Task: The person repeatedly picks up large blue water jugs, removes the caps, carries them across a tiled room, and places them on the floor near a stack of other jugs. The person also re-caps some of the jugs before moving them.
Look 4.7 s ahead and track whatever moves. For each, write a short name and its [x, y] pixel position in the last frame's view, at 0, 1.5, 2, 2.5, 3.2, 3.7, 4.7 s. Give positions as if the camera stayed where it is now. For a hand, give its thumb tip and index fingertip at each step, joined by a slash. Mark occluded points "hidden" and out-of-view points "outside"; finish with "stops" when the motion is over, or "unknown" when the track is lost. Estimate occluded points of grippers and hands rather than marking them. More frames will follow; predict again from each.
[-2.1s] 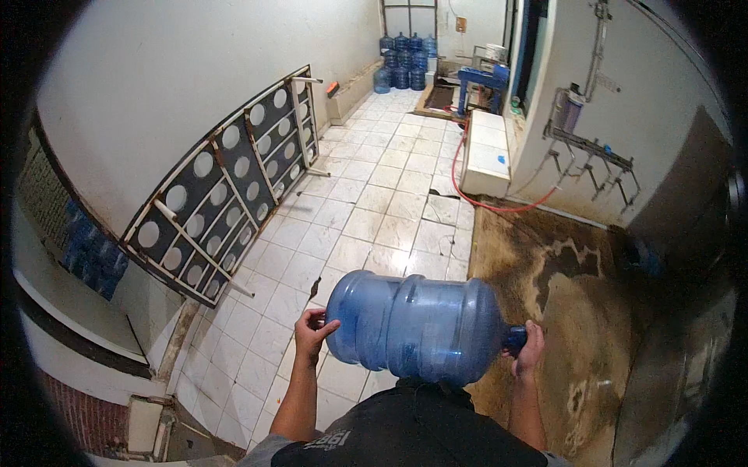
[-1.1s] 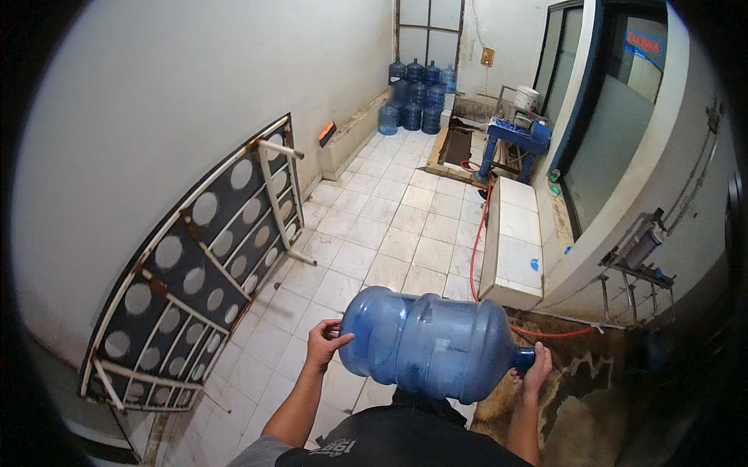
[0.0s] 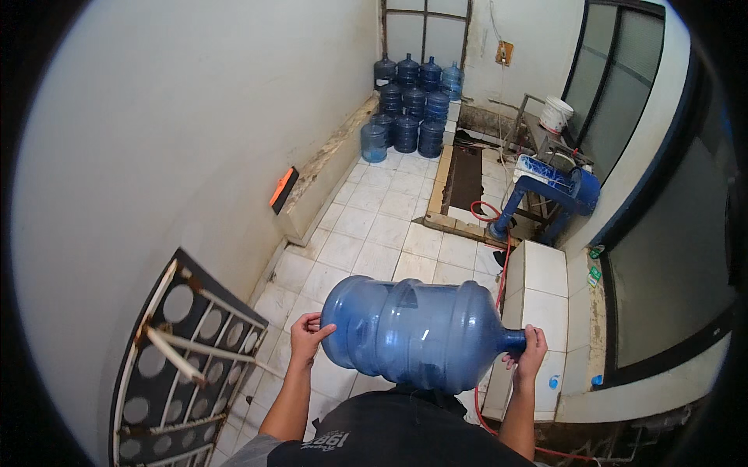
large blue water jug: [413, 334] [409, 112] [403, 103] [404, 117] [400, 136] [400, 137] hidden
left hand: [335, 328]/[323, 316] [371, 118]/[367, 118] [375, 115]/[372, 119] [397, 118]/[397, 127] [402, 129]/[403, 132] [391, 129]/[392, 137] [439, 201]/[441, 205]
right hand: [531, 327]/[526, 332] [456, 99]/[456, 103] [429, 82]/[432, 85] [409, 109]/[414, 110] [400, 133]/[404, 134] [426, 148]/[427, 149] [366, 159]/[367, 161]

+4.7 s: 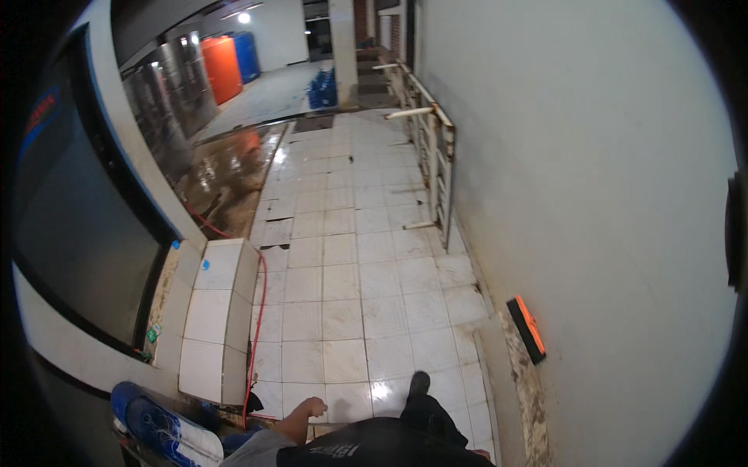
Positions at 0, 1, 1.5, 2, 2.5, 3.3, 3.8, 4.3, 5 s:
left hand: [326, 410]/[323, 411] [320, 328]/[321, 334] [285, 189]/[286, 194] [286, 222]/[287, 227] [267, 143]/[267, 146] [260, 146]/[261, 151] [271, 97]/[271, 100] [263, 115]/[262, 119] [278, 83]/[278, 85]
right hand: [470, 447]/[468, 448] [407, 246]/[408, 249] [385, 222]/[388, 226] [334, 144]/[336, 146] [342, 164]/[345, 165] [300, 109]/[301, 110] [310, 117]/[311, 118] [304, 91]/[305, 92] [310, 96]/[310, 97]

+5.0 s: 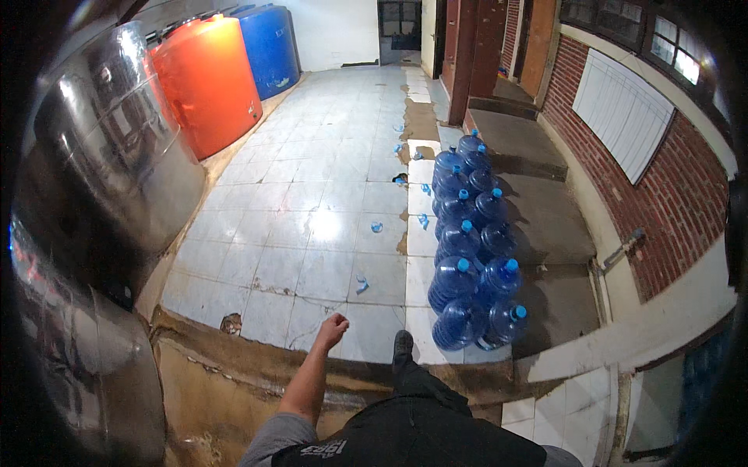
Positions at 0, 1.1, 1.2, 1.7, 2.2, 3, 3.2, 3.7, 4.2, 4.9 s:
large blue water jug: [471, 152] [471, 152] [471, 152] [471, 152] [471, 152] [471, 152] [471, 152] [473, 148] [473, 97] [466, 72]
blue plastic jug cap: [476, 133] [476, 133] [476, 133] [476, 133] [476, 133] [476, 133] [476, 133] [476, 133] [478, 80] [473, 56]
left hand: [347, 325]/[345, 326] [338, 195]/[335, 199] [354, 159]/[352, 164] [343, 171]/[341, 175] [372, 126]/[372, 129] [446, 111]/[446, 113] [456, 111]/[457, 114] [454, 115]/[454, 117] [471, 88]/[483, 87] [471, 66]/[480, 64]
right hand: [474, 423]/[474, 426] [445, 260]/[447, 263] [437, 248]/[438, 254] [436, 151]/[437, 153] [436, 160]/[436, 163] [457, 142]/[460, 145] [468, 141]/[475, 145] [469, 138]/[478, 143] [473, 87]/[482, 88] [470, 64]/[476, 61]

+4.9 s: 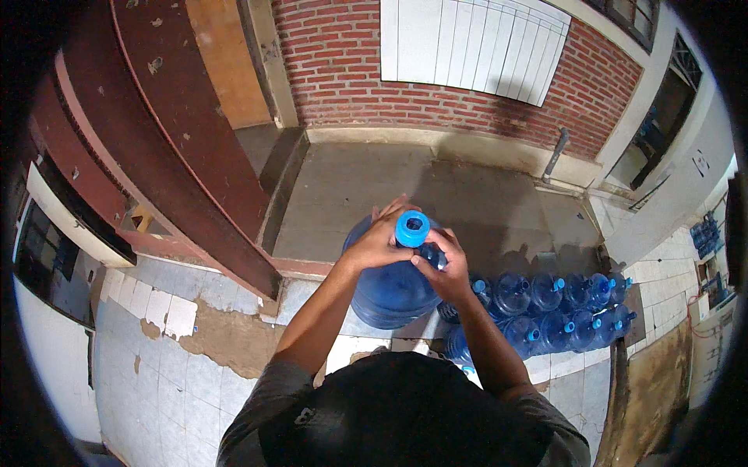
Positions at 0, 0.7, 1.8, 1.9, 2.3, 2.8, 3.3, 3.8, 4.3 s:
large blue water jug: [392, 278] [413, 279] [427, 275] [424, 273] [405, 265] [422, 284] stops
blue plastic jug cap: [411, 228] [407, 210] [430, 200] [435, 202] [421, 185] [410, 195] stops
left hand: [413, 256]/[417, 220] [416, 236]/[422, 209] [443, 203]/[433, 181] [448, 208]/[440, 181] [433, 197]/[434, 179] [423, 197]/[418, 178] [427, 198]/[421, 176] stops
right hand: [417, 260]/[425, 233] [432, 264]/[433, 232] [420, 231]/[436, 208] [425, 230]/[438, 209] [422, 219]/[428, 202] [418, 224]/[425, 212] [423, 223]/[428, 211] [429, 220]/[434, 214] [427, 224]/[432, 216]

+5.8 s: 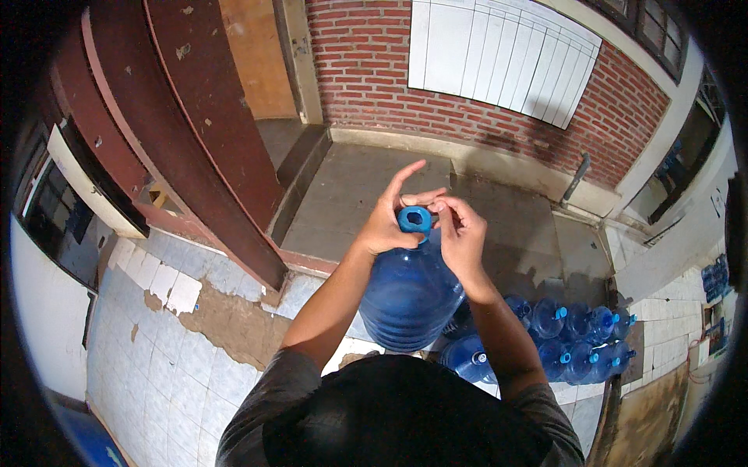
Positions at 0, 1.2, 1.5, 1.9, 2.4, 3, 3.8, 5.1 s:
large blue water jug: [410, 290] [429, 280] [441, 273] [431, 270] [418, 271] [415, 279] [392, 281] [408, 270]
blue plastic jug cap: [415, 218] [461, 217] [453, 209] [436, 211] [415, 218] [413, 221] [397, 239] [430, 223]
left hand: [424, 235]/[424, 164] [419, 248]/[420, 228] [452, 239]/[440, 207] [446, 218]/[442, 208] [424, 210]/[419, 210] [430, 222]/[419, 219] [396, 227]/[395, 230] [437, 244]/[420, 226]
right hand: [442, 203]/[439, 200] [442, 238]/[458, 221] [443, 227]/[463, 215] [436, 237]/[453, 218] [422, 242]/[436, 228] [430, 230]/[432, 246] [406, 253]/[411, 260] [438, 244]/[444, 257]

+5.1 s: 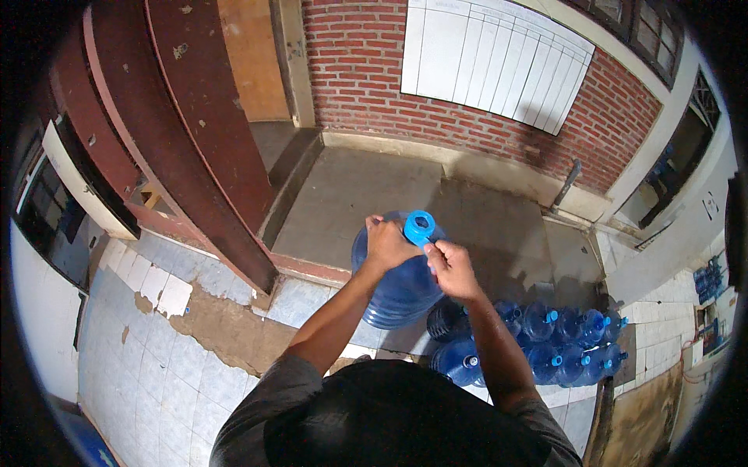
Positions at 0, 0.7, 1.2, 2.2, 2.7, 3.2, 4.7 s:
large blue water jug: [399, 273] [403, 298] [393, 286] [385, 282] [383, 283] [368, 299] [489, 393]
blue plastic jug cap: [420, 226] [430, 280] [407, 267] [398, 244] [390, 255] [496, 215] hidden
left hand: [426, 248]/[410, 230] [438, 297]/[429, 263] [405, 290]/[416, 253] [397, 280]/[409, 247] [400, 280]/[401, 252] [378, 302]/[372, 283] [459, 356]/[469, 333]
right hand: [428, 247]/[434, 260] [424, 225]/[420, 228] [425, 241]/[413, 245] [433, 216]/[422, 207] [433, 220]/[433, 212] [512, 206]/[502, 212] [519, 423]/[535, 428]

